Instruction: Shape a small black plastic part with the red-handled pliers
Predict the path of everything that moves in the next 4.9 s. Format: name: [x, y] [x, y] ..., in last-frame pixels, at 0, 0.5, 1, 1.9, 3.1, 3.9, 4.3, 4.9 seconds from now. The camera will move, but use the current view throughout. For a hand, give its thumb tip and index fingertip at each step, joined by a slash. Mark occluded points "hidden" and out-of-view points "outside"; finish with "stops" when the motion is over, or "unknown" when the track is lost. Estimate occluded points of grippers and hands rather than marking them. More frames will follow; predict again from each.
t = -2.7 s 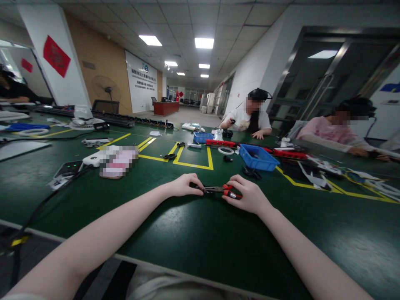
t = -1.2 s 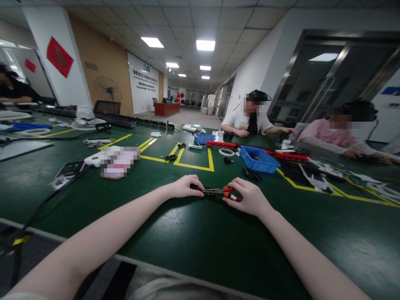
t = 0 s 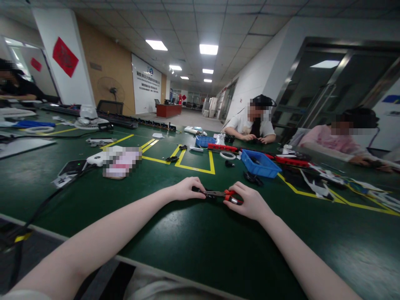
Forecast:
red-handled needle-nose pliers: [225, 196] [225, 195] [224, 195] [226, 194] [225, 195] [227, 191] [229, 189] [237, 191]
left hand: [205, 198]/[206, 196] [205, 197]/[206, 195] [205, 197]/[205, 195] [205, 196]/[206, 194] [205, 197]/[206, 195] [205, 196]/[207, 191] [205, 197]/[206, 194] [216, 200]/[212, 198]
right hand: [226, 201]/[228, 195] [226, 200]/[229, 194] [225, 200]/[228, 193] [226, 200]/[229, 192] [226, 201]/[230, 194] [227, 198]/[231, 191] [229, 195]/[232, 186] [235, 196]/[238, 186]

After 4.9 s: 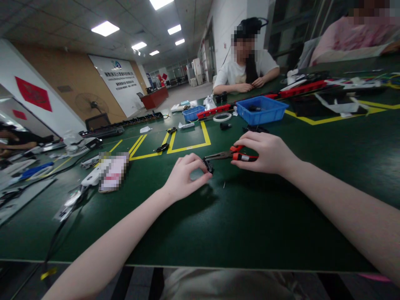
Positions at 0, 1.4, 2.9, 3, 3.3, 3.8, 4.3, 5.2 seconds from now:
red-handled needle-nose pliers: [233, 154] [230, 151] [224, 165] [223, 167] [216, 174] [214, 176] [218, 165] [218, 172]
small black plastic part: [208, 167] [207, 165] [238, 135] stops
small black plastic part: [162, 148] [162, 148] [162, 148] [162, 148] [166, 147] [190, 176] [193, 181] [190, 181]
left hand: [211, 175]/[208, 173] [204, 160]/[202, 163] [216, 138]/[223, 130] [203, 139]/[207, 131] [165, 151]/[171, 148] [187, 180]/[196, 176] [195, 188]/[196, 181] [194, 191]/[194, 184]
right hand: [232, 160]/[234, 148] [230, 157]/[232, 145] [227, 171]/[223, 152] [226, 172]/[223, 154] [220, 177]/[216, 162] [219, 177]/[212, 162] [221, 169]/[217, 153] [221, 175]/[217, 162]

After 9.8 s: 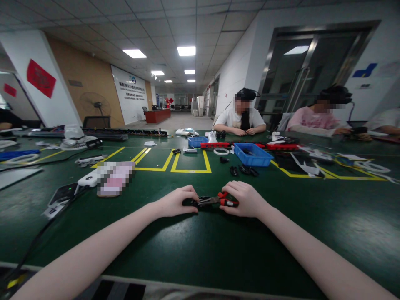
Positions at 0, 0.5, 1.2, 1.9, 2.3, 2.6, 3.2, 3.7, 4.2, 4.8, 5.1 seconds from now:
red-handled needle-nose pliers: [219, 200] [220, 198] [220, 198] [220, 199] [219, 200] [220, 199] [220, 197] [220, 197] [203, 190] [224, 193] [222, 196]
left hand: [197, 212]/[200, 205] [197, 213]/[199, 205] [198, 213]/[199, 206] [197, 212]/[199, 205] [197, 212]/[198, 205] [198, 213]/[199, 205] [199, 215]/[198, 205] [198, 207]/[201, 193] [248, 209]/[247, 202] [201, 211]/[203, 202] [199, 211]/[201, 205]
right hand: [222, 205]/[222, 194] [222, 204]/[223, 193] [222, 205]/[223, 194] [224, 205]/[223, 193] [222, 206]/[222, 194] [223, 205]/[223, 193] [223, 203]/[223, 191] [222, 203]/[221, 190] [223, 191]/[221, 189] [226, 199]/[227, 187] [225, 202]/[224, 189]

